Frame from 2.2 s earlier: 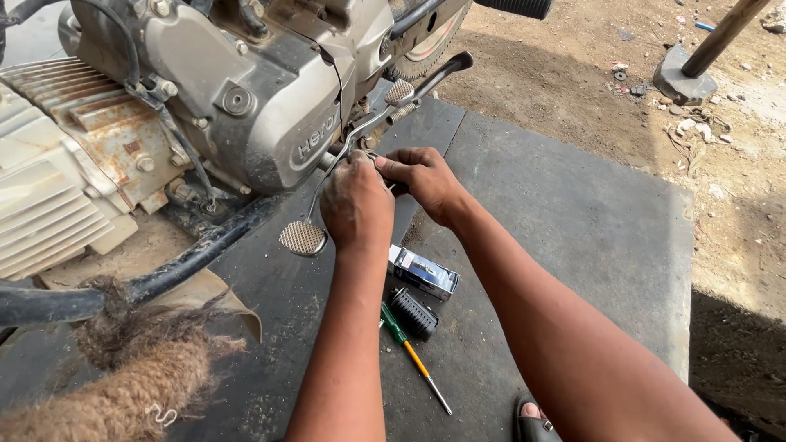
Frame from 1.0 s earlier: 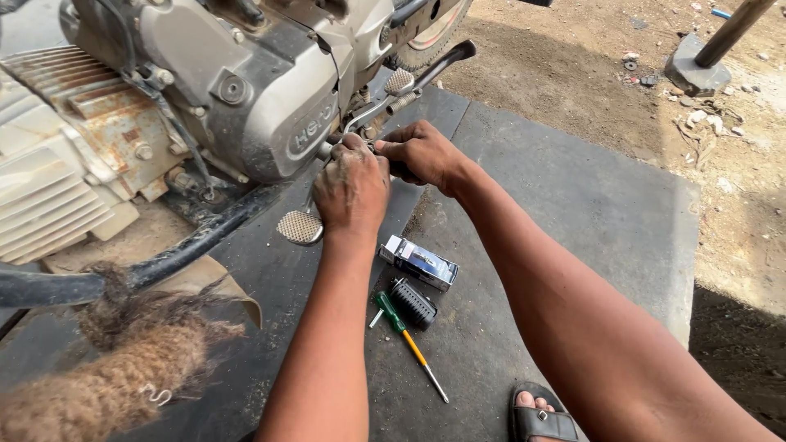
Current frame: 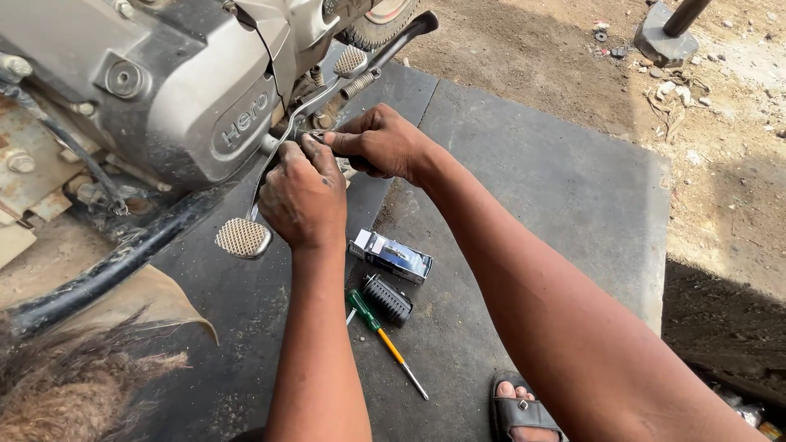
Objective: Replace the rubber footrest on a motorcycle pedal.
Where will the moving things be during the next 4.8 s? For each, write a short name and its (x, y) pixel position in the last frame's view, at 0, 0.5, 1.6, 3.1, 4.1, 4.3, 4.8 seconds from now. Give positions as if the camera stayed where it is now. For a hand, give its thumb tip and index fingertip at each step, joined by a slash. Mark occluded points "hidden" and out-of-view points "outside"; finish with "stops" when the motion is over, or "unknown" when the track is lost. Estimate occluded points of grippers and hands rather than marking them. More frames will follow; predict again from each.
black ribbed rubber footrest: (388, 300) (388, 300) (372, 304) (367, 165) (369, 158) (369, 159) (366, 166)
shiny silver pin: (350, 317) (350, 317) (350, 317) (350, 317) hidden hidden (356, 236)
worn metal footrest bar: (349, 153) (346, 151) hidden hidden (316, 290) stops
left hand: (306, 136)/(301, 162) (341, 257)/(342, 275) (294, 266)/(289, 265) (321, 279)/(324, 280) (345, 308)/(340, 304) (356, 314)/(354, 314) (368, 249)/(361, 236)
right hand: (324, 140)/(342, 163) (322, 137)/(333, 163) (389, 351)/(356, 282) (391, 144)/(348, 146) (384, 134)/(338, 132) (386, 133)/(341, 130) (376, 138)/(344, 139)

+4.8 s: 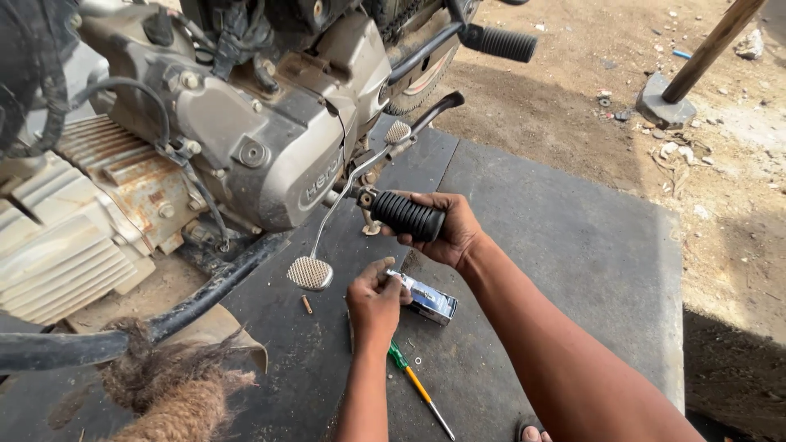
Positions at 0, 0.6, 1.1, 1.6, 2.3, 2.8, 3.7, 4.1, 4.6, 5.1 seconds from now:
black ribbed rubber footrest: (405, 215) (407, 209) (399, 220) (389, 214) (384, 206) (384, 207) (381, 209) (378, 209) (385, 209) (400, 209)
shiny silver pin: (393, 274) (358, 226) (357, 211) (348, 216) (348, 209) (350, 207) (359, 271) (380, 297) (381, 302) (383, 307)
left hand: (403, 286)/(396, 274) (350, 236)/(354, 227) (348, 218)/(353, 215) (339, 220)/(341, 213) (332, 213)/(337, 211) (329, 206)/(335, 205) (332, 265)/(342, 265) (383, 296)/(382, 297) (362, 193)/(377, 205) (371, 191)/(386, 211)
right hand: (417, 193)/(388, 192) (416, 186)/(395, 194) (400, 206)/(392, 210) (389, 203)/(383, 196) (390, 205)/(380, 191) (389, 207)/(383, 187) (386, 209)/(378, 189) (383, 209)/(375, 190) (390, 203)/(382, 193) (403, 275)/(407, 276)

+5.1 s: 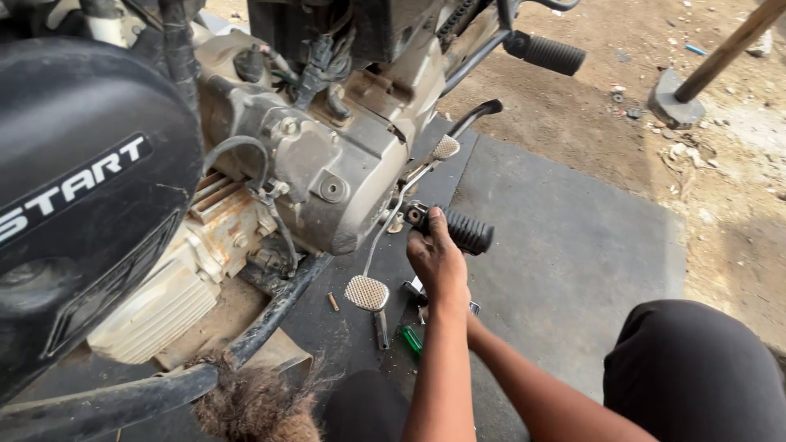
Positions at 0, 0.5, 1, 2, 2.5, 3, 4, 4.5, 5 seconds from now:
black ribbed rubber footrest: (459, 230) (457, 227) (431, 227) (432, 238) (443, 224) (444, 219) (444, 220) (433, 209) (430, 212)
green and yellow screwdriver: (426, 361) (425, 341) (491, 261) (475, 181) (450, 194) (437, 193) (433, 189) (413, 188) (398, 199)
left hand: (434, 212)/(442, 229) (427, 204)/(426, 213) (402, 206)/(398, 218) (398, 213)/(387, 221) (405, 205)/(408, 208) (403, 204)/(397, 200) (441, 193)/(406, 201) (443, 191)/(423, 197) (435, 194)/(417, 203)
right hand: (442, 283)/(442, 281) (420, 307)/(431, 297) (486, 207)/(500, 209) (519, 193)/(491, 194) (471, 197)/(466, 204) (451, 192)/(445, 199) (435, 194)/(424, 198) (414, 190)/(415, 192) (400, 206)/(381, 196)

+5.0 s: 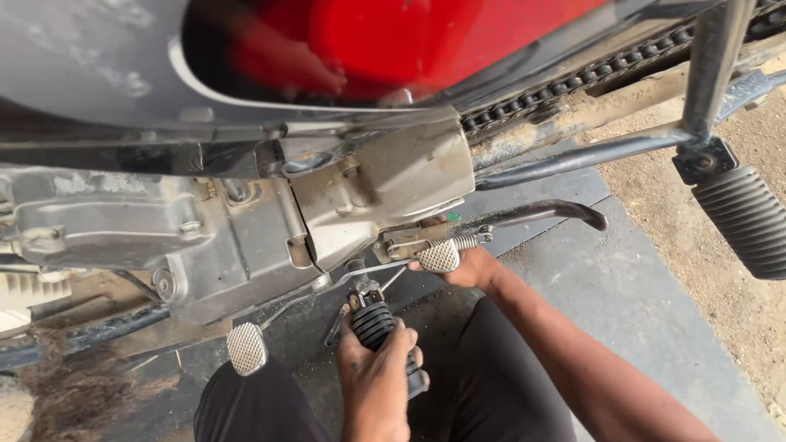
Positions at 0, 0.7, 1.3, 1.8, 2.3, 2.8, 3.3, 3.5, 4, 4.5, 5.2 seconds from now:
black ribbed rubber footrest: (384, 341) (391, 342) (390, 341) (389, 341) (391, 336) (399, 335) (395, 356) (397, 352) stops
green and yellow screwdriver: (413, 260) (413, 264) (414, 284) (408, 288) (393, 274) (404, 277) (417, 281) (423, 282) (405, 278) (399, 284) (396, 287)
left hand: (406, 325)/(385, 315) (415, 325)/(395, 315) (417, 323)/(394, 309) (416, 325)/(392, 308) (414, 311)/(394, 301) (418, 314)/(411, 316) (416, 332)/(401, 331) (419, 333)/(399, 326) (420, 319)/(400, 311) (417, 335)/(386, 291) (412, 313)/(389, 292)
right hand: (411, 268)/(403, 240) (411, 271)/(399, 252) (415, 278)/(418, 273) (408, 278)/(414, 287) (392, 273)/(393, 280) (389, 279)/(399, 302) (396, 277)/(398, 278) (406, 273)/(399, 265) (400, 269)/(398, 269) (401, 273)/(394, 276) (395, 281)/(383, 276)

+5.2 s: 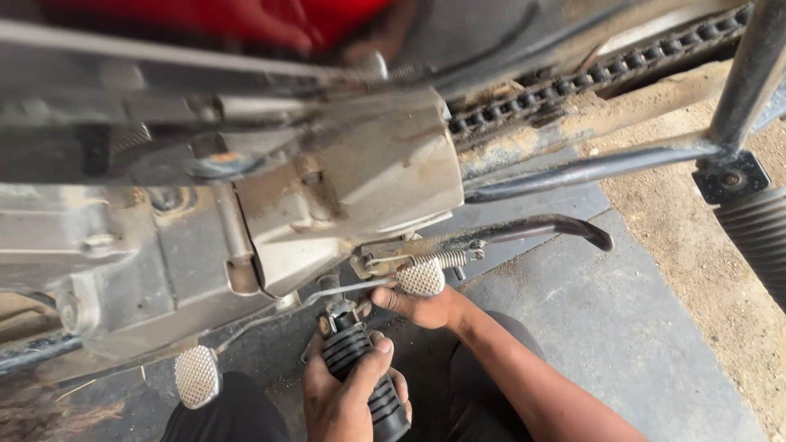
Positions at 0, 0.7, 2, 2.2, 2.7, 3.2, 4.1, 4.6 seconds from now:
black ribbed rubber footrest: (365, 377) (371, 374) (366, 380) (370, 389) (378, 396) (376, 399) (363, 375) (363, 371)
green and yellow screwdriver: (376, 303) (373, 307) (394, 293) (393, 298) (383, 281) (379, 287) (395, 285) (385, 302)
left hand: (386, 339)/(364, 311) (389, 343)/(368, 320) (388, 359)/(360, 318) (390, 367)/(363, 319) (394, 359)/(368, 333) (389, 358)/(358, 314) (382, 354)/(358, 314) (381, 353)/(360, 312)
right hand: (373, 297)/(361, 291) (374, 303)/(382, 316) (402, 298)/(395, 285) (398, 296)/(386, 287) (388, 279)/(371, 269) (389, 279)/(376, 263) (390, 286)/(378, 247) (388, 282)/(386, 257)

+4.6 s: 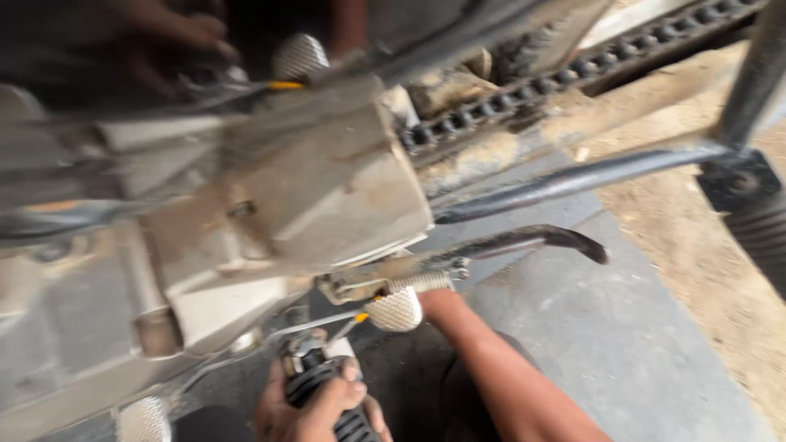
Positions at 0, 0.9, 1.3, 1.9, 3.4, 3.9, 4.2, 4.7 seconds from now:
black ribbed rubber footrest: (332, 400) (334, 400) (322, 400) (323, 401) (322, 403) (341, 414) (340, 429) (345, 430)
green and yellow screwdriver: (365, 314) (374, 295) (366, 299) (369, 308) (370, 301) (362, 300) (363, 299) (374, 300)
left hand: (351, 378)/(329, 331) (355, 380)/(334, 338) (349, 381)/(322, 334) (352, 390)/(326, 336) (351, 382)/(326, 339) (357, 363)/(336, 331) stops
right hand: (367, 293)/(365, 266) (367, 287)/(370, 251) (373, 281)/(376, 258) (368, 312)/(361, 287) (381, 280)/(386, 261) (367, 306)/(357, 276) (372, 290)/(357, 268) (382, 293)/(369, 273)

